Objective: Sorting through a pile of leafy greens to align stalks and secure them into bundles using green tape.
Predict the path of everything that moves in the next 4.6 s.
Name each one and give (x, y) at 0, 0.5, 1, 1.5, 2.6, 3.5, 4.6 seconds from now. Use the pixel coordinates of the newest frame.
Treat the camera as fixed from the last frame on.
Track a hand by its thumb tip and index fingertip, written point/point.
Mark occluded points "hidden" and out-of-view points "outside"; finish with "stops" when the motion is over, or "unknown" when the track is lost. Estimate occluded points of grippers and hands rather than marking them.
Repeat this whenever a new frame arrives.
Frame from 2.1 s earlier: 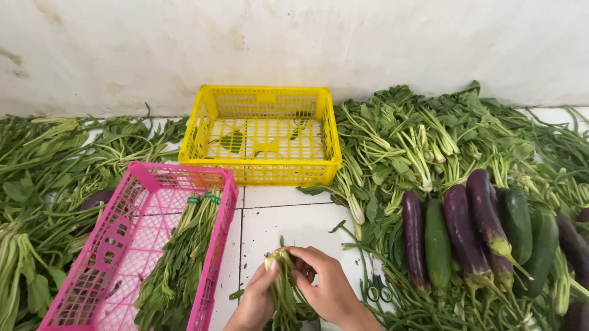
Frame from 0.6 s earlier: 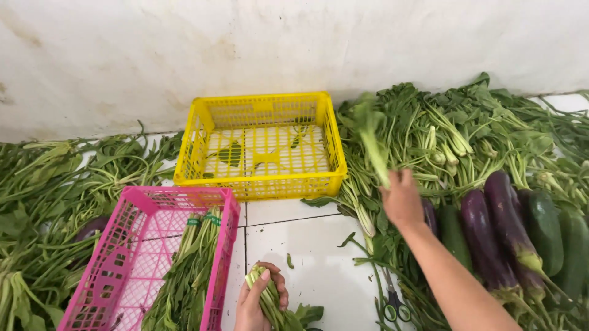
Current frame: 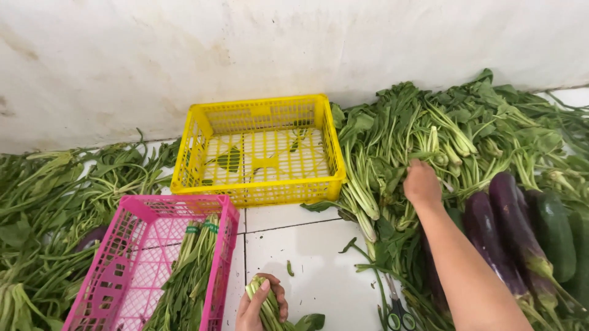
bunch of leafy green stalks: (268, 307) (269, 299) (271, 299) (271, 299) (269, 326) outside outside
small leafy green stalk: hidden hidden hidden (406, 143) (435, 194) outside hidden
left hand: (264, 282)/(277, 281) (268, 284)/(281, 282) (270, 287)/(282, 285) (271, 287)/(283, 286) (269, 288)/(270, 286) (233, 315)/(257, 288) (248, 293)/(255, 286)
right hand: (413, 175)/(412, 166) (400, 175)/(397, 161) (394, 169)/(392, 160) (416, 159)/(416, 153) (458, 166)/(440, 144) outside/(231, 330) (382, 200)/(384, 195)

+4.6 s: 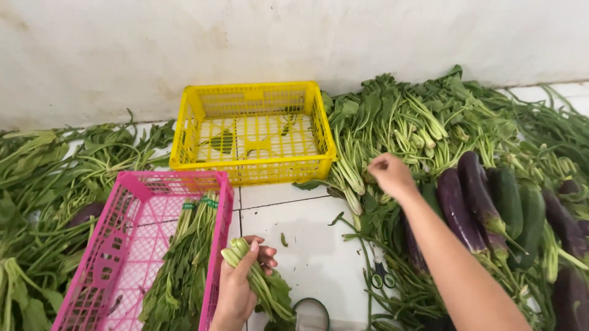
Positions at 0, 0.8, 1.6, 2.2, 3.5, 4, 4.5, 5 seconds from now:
bunch of leafy green stalks: (260, 280) (259, 267) (260, 268) (256, 266) hidden (232, 264) (238, 264) (245, 264)
left hand: (253, 246)/(259, 240) (261, 249)/(265, 242) (262, 248)/(266, 244) (263, 253)/(267, 248) unknown
right hand: (370, 169)/(371, 165) (379, 159)/(384, 159) (414, 135)/(408, 125) (399, 161)/(388, 160) (411, 146)/(422, 133) (422, 157)/(425, 143) (421, 158)/(429, 149) (420, 162)/(427, 154)

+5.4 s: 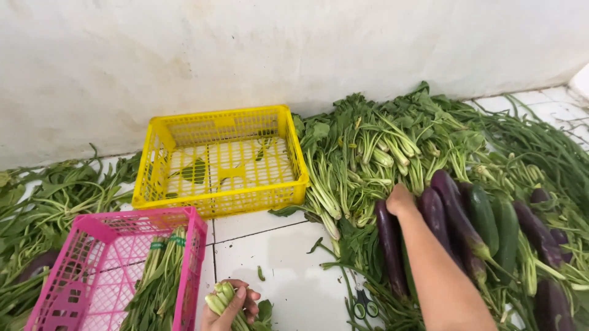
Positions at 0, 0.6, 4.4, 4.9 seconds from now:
bunch of leafy green stalks: (229, 307) (234, 304) (218, 301) outside
left hand: (241, 293)/(245, 287) (246, 291)/(249, 285) (221, 304)/(231, 303) (248, 310)/(234, 298)
right hand: (395, 201)/(396, 193) (382, 194)/(376, 184) (417, 153)/(422, 148) (399, 193)/(403, 192)

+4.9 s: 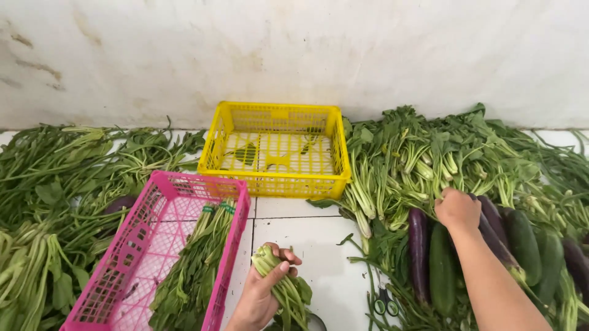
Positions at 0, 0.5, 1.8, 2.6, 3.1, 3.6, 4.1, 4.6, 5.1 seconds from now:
bunch of leafy green stalks: (283, 285) (275, 277) (268, 269) stops
pale stalk with drooping leaves: hidden hidden hidden hidden (387, 162) (438, 116) hidden hidden hidden
long thin leafy stalk: hidden hidden hidden hidden hidden hidden hidden (415, 167) (457, 107)
left hand: (287, 267)/(277, 255) (267, 252)/(277, 249) (267, 260)/(276, 259) stops
right hand: (441, 203)/(445, 203) (389, 189)/(392, 198) (407, 170)/(403, 171) (411, 163)/(411, 157) (389, 178)/(395, 177) (465, 95)/(471, 87) (420, 183)/(421, 175) (436, 162)/(433, 161) (519, 49)/(514, 48)

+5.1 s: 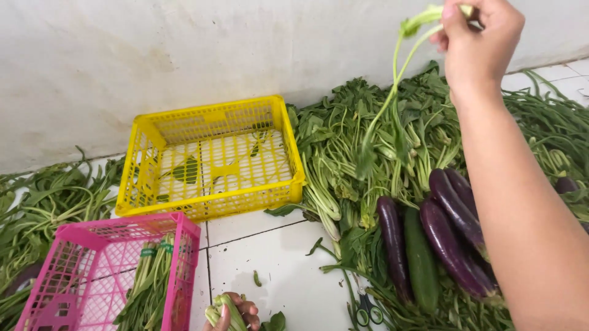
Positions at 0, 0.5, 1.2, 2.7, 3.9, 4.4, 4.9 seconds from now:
bunch of leafy green stalks: (228, 314) (226, 313) (220, 312) outside outside outside outside
short stalk with dark leaves: hidden hidden hidden hidden outside outside (306, 300)
left hand: (226, 306)/(238, 301) (224, 307)/(236, 303) (221, 308)/(233, 307) outside/(201, 328) outside/(217, 330) outside/(191, 329) outside/(214, 302)
right hand: (450, 5)/(445, 5) (406, 175)/(395, 178) (311, 184)/(317, 155) outside/(254, 326) outside/(270, 324) outside/(301, 308) (304, 282)/(305, 271)

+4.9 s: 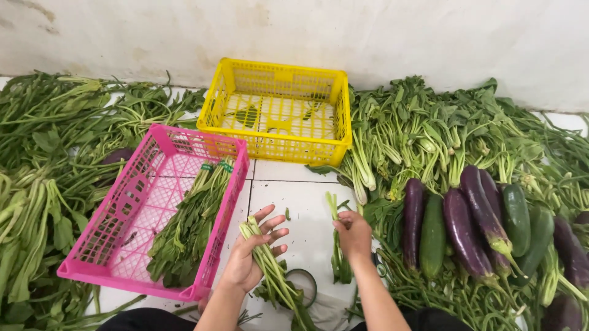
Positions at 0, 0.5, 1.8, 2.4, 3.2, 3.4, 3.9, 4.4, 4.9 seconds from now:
bunch of leafy green stalks: (271, 268) (268, 264) (271, 265) (269, 260) (266, 259) (267, 258) stops
short stalk with dark leaves: (337, 234) (326, 223) (320, 221) (330, 252) stops
slender stalk with broad leaf: hidden hidden hidden hidden (311, 249) (318, 252) (317, 263) (311, 270) (311, 270)
left hand: (266, 240)/(270, 208) (263, 235)/(266, 205) (265, 239)/(271, 208) (246, 217)/(267, 213) (251, 216)/(262, 223) (252, 217)/(262, 221) (253, 218)/(262, 219) (255, 236)/(268, 209) (261, 240)/(266, 220)
right hand: (336, 223)/(338, 217) (324, 247)/(325, 223) (312, 242)/(312, 230) (280, 244)/(281, 245) (315, 221)/(313, 215) (319, 216)/(319, 209) (313, 239)/(311, 228) (300, 221)/(299, 211) (271, 250)/(271, 238)

